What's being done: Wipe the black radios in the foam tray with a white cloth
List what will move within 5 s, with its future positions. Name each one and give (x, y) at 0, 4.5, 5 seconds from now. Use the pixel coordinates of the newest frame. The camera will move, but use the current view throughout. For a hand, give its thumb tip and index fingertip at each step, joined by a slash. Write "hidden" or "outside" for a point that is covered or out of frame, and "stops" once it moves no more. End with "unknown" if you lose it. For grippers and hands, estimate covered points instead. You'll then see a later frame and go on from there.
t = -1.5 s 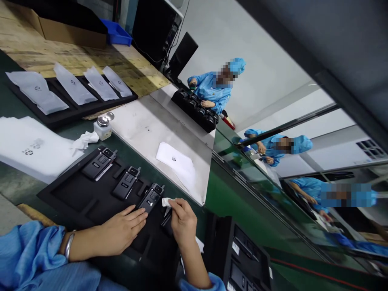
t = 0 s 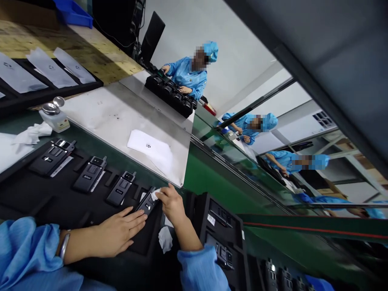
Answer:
small white wiping cloth: (155, 195) (169, 217) (170, 220)
black handheld radio: (52, 158) (45, 167) (60, 165)
left hand: (129, 237)/(147, 224) (61, 146)/(67, 141) (58, 163)/(66, 152)
right hand: (162, 193)/(153, 193) (175, 227)/(173, 219) unknown

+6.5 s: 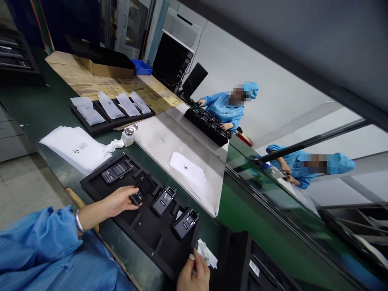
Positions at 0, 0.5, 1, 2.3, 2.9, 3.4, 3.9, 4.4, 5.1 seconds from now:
small white wiping cloth: (203, 249) (203, 249) (203, 249) (203, 249) (206, 249) (209, 244) (181, 218) (173, 231) (160, 196)
black handheld radio: (163, 200) (163, 197) (163, 209) (159, 208) stops
black handheld radio: (185, 223) (185, 223) (185, 223) (187, 234) (181, 225) stops
left hand: (142, 189)/(140, 191) (123, 204)/(126, 186) (124, 207)/(132, 196) (129, 218)/(138, 213) (137, 231)/(148, 230) (160, 277)/(178, 257) (164, 262)/(175, 260) (165, 265)/(172, 258) (145, 247)/(153, 241)
right hand: (194, 256)/(195, 250) (155, 199)/(175, 193) (172, 212)/(166, 205) (200, 244)/(190, 232) (210, 263)/(212, 261) (214, 252)/(210, 243) (188, 233)/(179, 225) (188, 229)/(181, 222) (164, 213)/(157, 207)

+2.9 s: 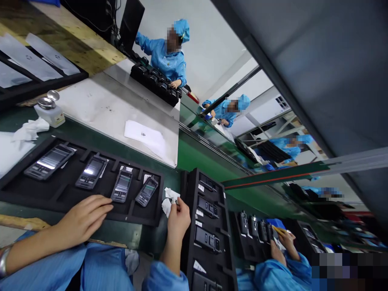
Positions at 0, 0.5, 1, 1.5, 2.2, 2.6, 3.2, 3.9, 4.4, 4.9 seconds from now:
small white wiping cloth: (172, 195) (174, 190) (149, 182) (144, 195) (124, 173) (116, 201) (99, 169) (79, 158) (59, 183) (55, 174)
left hand: (103, 214)/(114, 208) (139, 233)/(149, 212) (139, 222)/(148, 215) (140, 223)/(146, 215) (118, 222)/(125, 213) (118, 224)/(125, 213) (90, 207)/(96, 193) (64, 206)/(75, 194) (36, 198)/(46, 183) (34, 198)/(45, 185)
right hand: (174, 203)/(175, 201) (176, 194)/(173, 190) (155, 191)/(146, 189) (154, 188)/(147, 186) (129, 185)/(120, 184) (128, 187)/(119, 185) (105, 174)/(92, 173) (84, 154)/(72, 153) (58, 167)/(46, 166) (54, 165)/(42, 165)

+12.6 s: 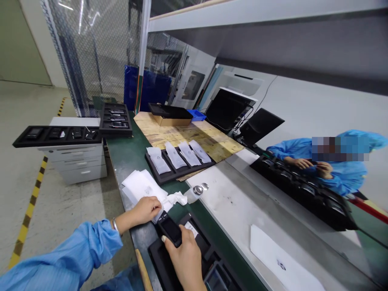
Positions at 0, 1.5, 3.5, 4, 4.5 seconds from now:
black handheld radio: (170, 230) (172, 232) (173, 217) (182, 231) (192, 245)
translucent white protective bag: (156, 213) (156, 217) (162, 234) (177, 240) (191, 246)
left hand: (157, 209)/(160, 212) (158, 213)/(159, 217) (168, 247)/(184, 222) unknown

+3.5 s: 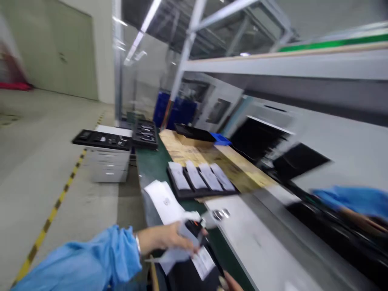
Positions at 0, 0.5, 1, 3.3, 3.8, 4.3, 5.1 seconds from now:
black handheld radio: (192, 233) (201, 252) (211, 272) (207, 262) stops
black handheld radio: hidden hidden hidden outside outside outside (196, 260)
translucent white protective bag: (179, 247) (195, 260) (211, 274) (211, 262) stops
translucent white protective bag: (165, 202) (165, 202) (165, 202) (165, 202) (167, 203) (167, 204) (175, 232)

